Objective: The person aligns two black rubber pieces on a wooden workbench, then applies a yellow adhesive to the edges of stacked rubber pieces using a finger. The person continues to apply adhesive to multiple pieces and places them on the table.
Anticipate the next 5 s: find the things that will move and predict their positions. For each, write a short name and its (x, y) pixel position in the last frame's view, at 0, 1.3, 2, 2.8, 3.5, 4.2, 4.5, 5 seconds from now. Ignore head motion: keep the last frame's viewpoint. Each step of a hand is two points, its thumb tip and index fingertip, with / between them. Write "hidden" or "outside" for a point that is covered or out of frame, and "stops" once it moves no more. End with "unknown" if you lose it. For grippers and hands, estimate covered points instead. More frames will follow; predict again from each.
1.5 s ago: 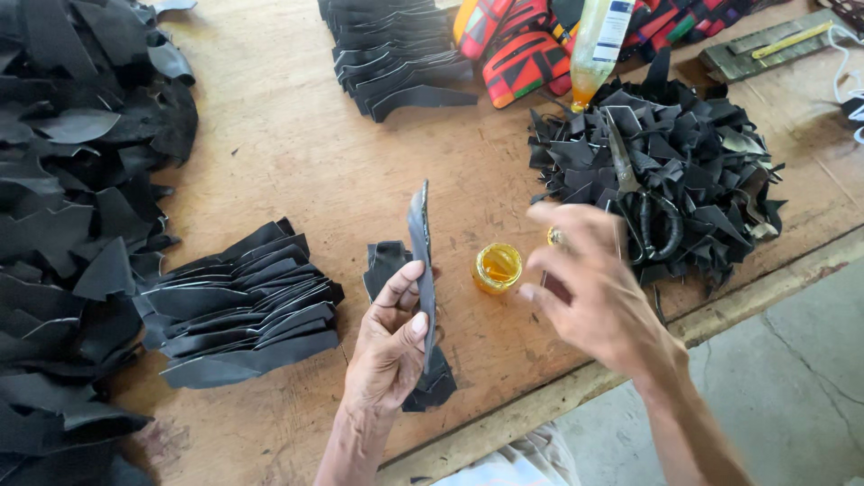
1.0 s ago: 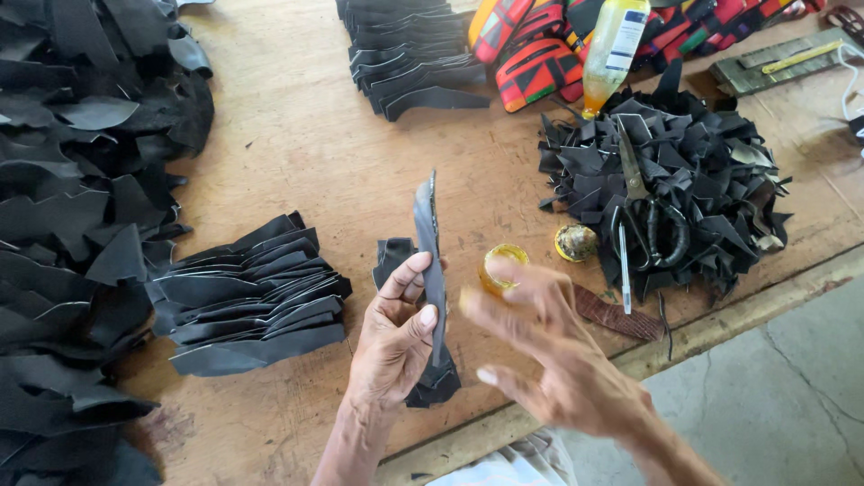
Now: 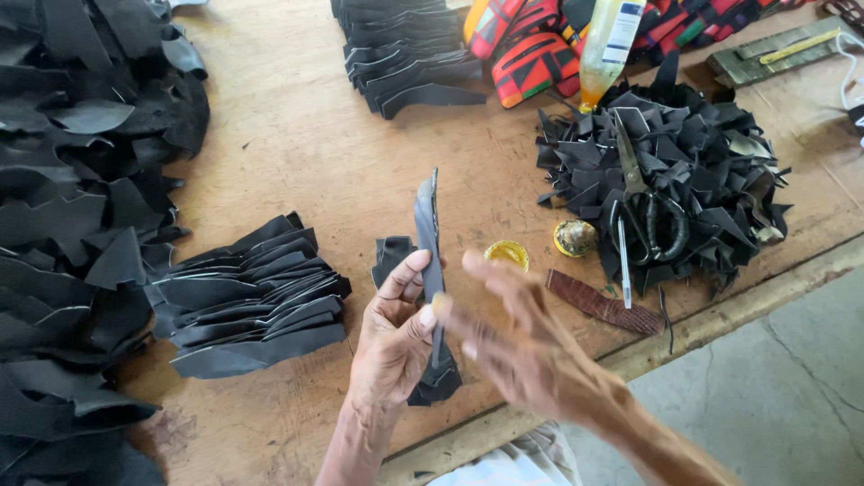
black rubber strip: (432, 266) (442, 284) (447, 309) (427, 269) (456, 190) (488, 165) (486, 163) (495, 156)
left hand: (434, 311)/(425, 257) (436, 333)/(434, 259) (443, 365)/(442, 279) (429, 311)/(420, 243) (435, 178)/(441, 157) (477, 185)/(482, 167) (476, 195)/(485, 170) (468, 195)/(479, 158)
right hand: (462, 349)/(436, 314) (478, 326)/(449, 287) (505, 248)/(487, 184) (469, 377)/(436, 355) (572, 345)/(573, 308) (565, 237)/(580, 175) (534, 210)/(526, 155) (550, 203)/(548, 155)

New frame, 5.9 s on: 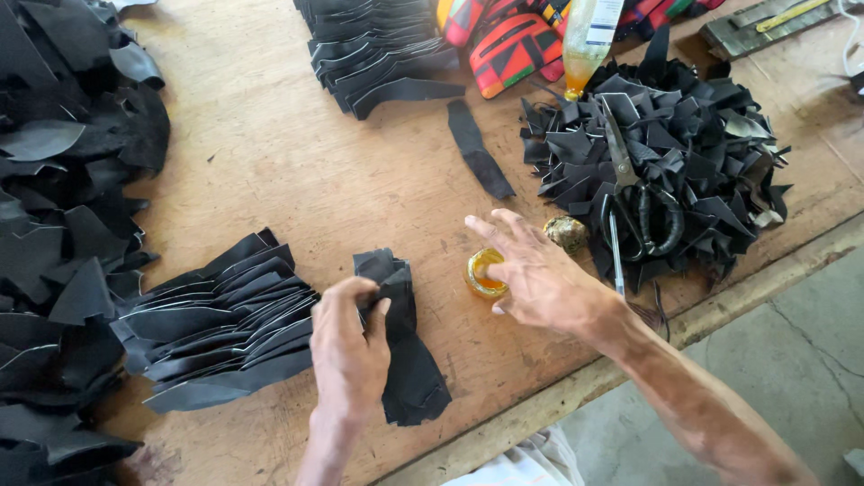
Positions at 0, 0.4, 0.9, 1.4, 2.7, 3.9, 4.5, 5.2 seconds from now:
black rubber strip: (402, 340) (396, 338) (390, 321) (363, 361) (411, 367) (408, 367) (408, 371) (417, 394)
left hand: (389, 305)/(366, 282) (378, 300)/(373, 277) (370, 302)/(357, 257) (348, 321)/(338, 270) (407, 323)/(408, 258) (411, 308)/(400, 241) (413, 313)/(403, 245) (430, 346)/(431, 272)
right hand: (500, 311)/(488, 277) (520, 325)/(511, 286) (471, 354)/(476, 288) (412, 318)/(407, 264) (458, 338)/(431, 312) (474, 349)/(422, 364) (483, 337)/(430, 335) (476, 291)/(451, 252)

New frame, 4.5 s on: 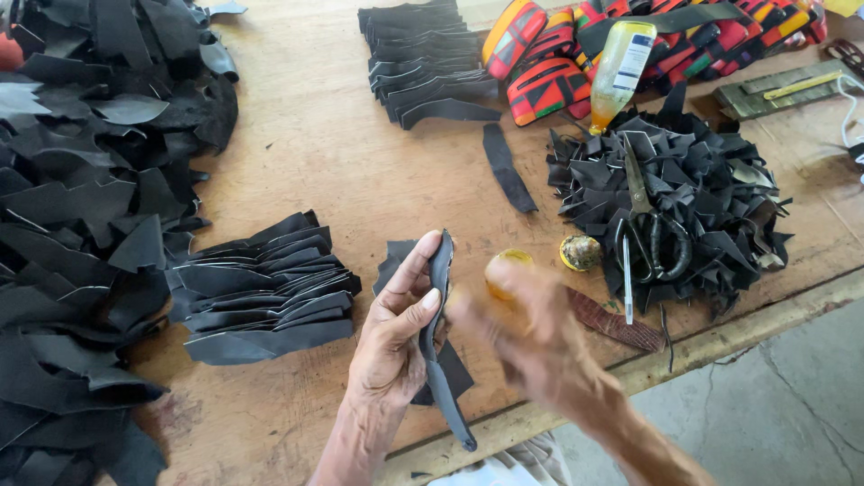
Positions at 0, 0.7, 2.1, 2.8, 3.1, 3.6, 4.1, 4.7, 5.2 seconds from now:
black rubber strip: (431, 347) (436, 369) (422, 316) (448, 298) (453, 299) (452, 296) (445, 280) (431, 264) (415, 256)
left hand: (440, 296)/(435, 238) (453, 327)/(458, 265) (418, 326)/(415, 283) (445, 328)/(439, 267) (450, 328)/(446, 263) (452, 329)/(446, 256) (448, 318)/(437, 244) (439, 299)/(416, 232) (434, 290)/(394, 226)
right hand: (497, 335)/(456, 314) (497, 289)/(483, 241) (514, 309)/(503, 274) (493, 391)/(490, 298) (476, 400)/(473, 299) (478, 383)/(478, 313) (485, 366)/(470, 336) (492, 370)/(472, 347) (494, 359)/(474, 332)

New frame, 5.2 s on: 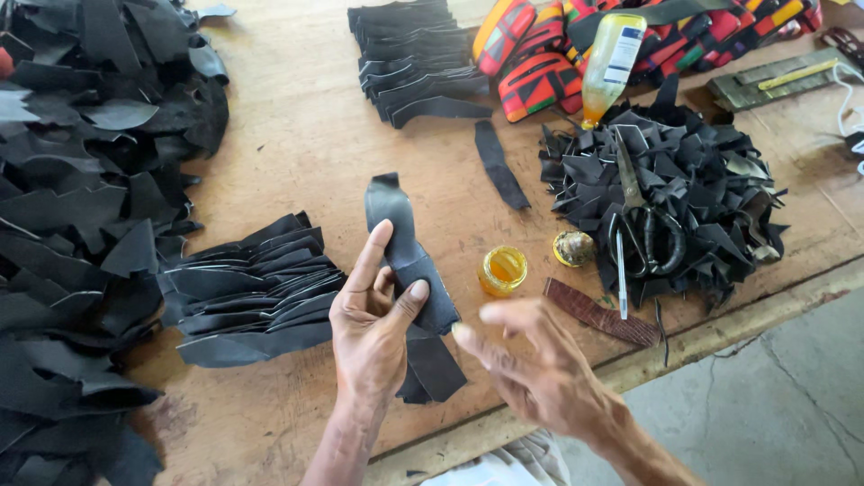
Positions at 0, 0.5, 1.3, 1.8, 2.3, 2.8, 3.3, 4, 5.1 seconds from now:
black rubber strip: (406, 255) (412, 259) (411, 279) (413, 279) (430, 292) (425, 296) (438, 273) (408, 229) (478, 176)
left hand: (426, 290)/(385, 226) (435, 309)/(394, 238) (441, 327)/(417, 262) (440, 336)/(413, 269) (450, 370)/(427, 294) (446, 366)/(426, 286) (419, 306)/(425, 290) (386, 261)/(417, 245) (484, 182)/(466, 139)
right hand: (488, 357)/(465, 331) (485, 362)/(467, 332) (479, 357)/(467, 322) (474, 379)/(453, 346) (461, 340)/(448, 287) (475, 363)/(456, 335) (573, 288)/(560, 240) (569, 278)/(561, 235) (536, 337)/(553, 300)

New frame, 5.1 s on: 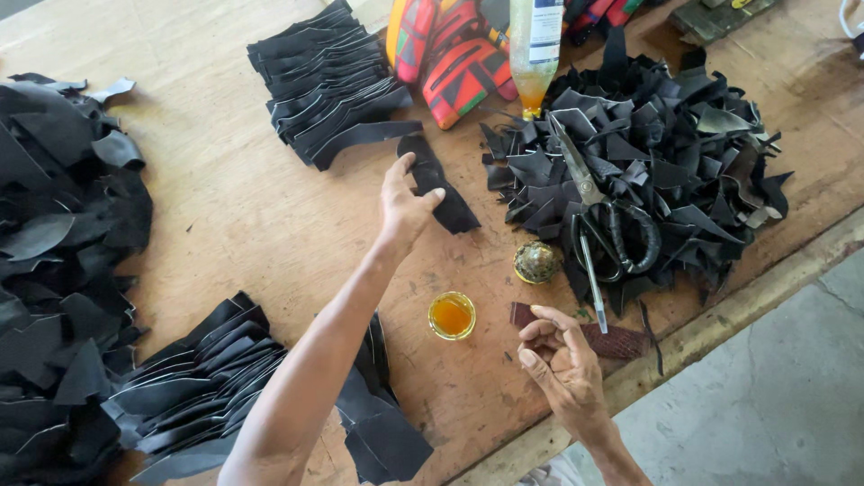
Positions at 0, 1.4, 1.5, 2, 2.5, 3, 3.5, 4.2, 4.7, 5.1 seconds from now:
black rubber strip: (435, 186) (421, 198) stops
black rubber strip: (374, 402) (373, 397) (372, 397) (362, 400) (396, 456) (401, 443) (395, 427) (394, 429) (395, 440) (393, 445)
left hand: (442, 191)/(413, 149) (363, 363)/(326, 328) (355, 356)/(321, 331) (348, 373)/(330, 332) (393, 399)/(389, 348) (394, 386)/(392, 347) (391, 380)/(386, 325) (393, 382)/(383, 319) (397, 394)/(392, 328) (396, 400)/(395, 332)
right hand: (524, 354)/(536, 309) (470, 347)/(464, 302) (470, 347)/(466, 304) (505, 369)/(520, 307) (434, 437)/(411, 329) (428, 427)/(400, 351) (441, 400)/(392, 394) (469, 385)/(413, 406) (460, 373)/(403, 387) (451, 379)/(413, 371)

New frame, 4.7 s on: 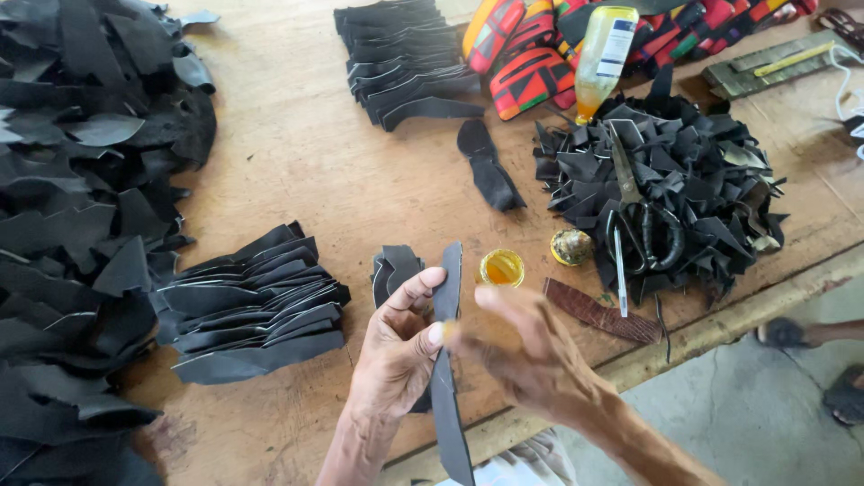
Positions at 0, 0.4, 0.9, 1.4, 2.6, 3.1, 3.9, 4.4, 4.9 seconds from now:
black rubber strip: (443, 364) (439, 370) (443, 378) (432, 367) (442, 316) (446, 303) (431, 278) (426, 290) (422, 299)
left hand: (441, 331)/(439, 276) (439, 336)/(441, 281) (445, 349)/(450, 293) (429, 334)/(428, 299) (439, 336)/(435, 278) (442, 343)/(432, 267) (436, 320)/(419, 242) (428, 331)/(412, 258) (418, 331)/(412, 281)
right hand: (491, 331)/(457, 319) (483, 334)/(469, 306) (479, 316)/(476, 258) (512, 347)/(502, 300) (492, 389)/(487, 301) (472, 394)/(465, 323) (479, 369)/(466, 335) (505, 330)/(491, 277) (509, 309)/(495, 277)

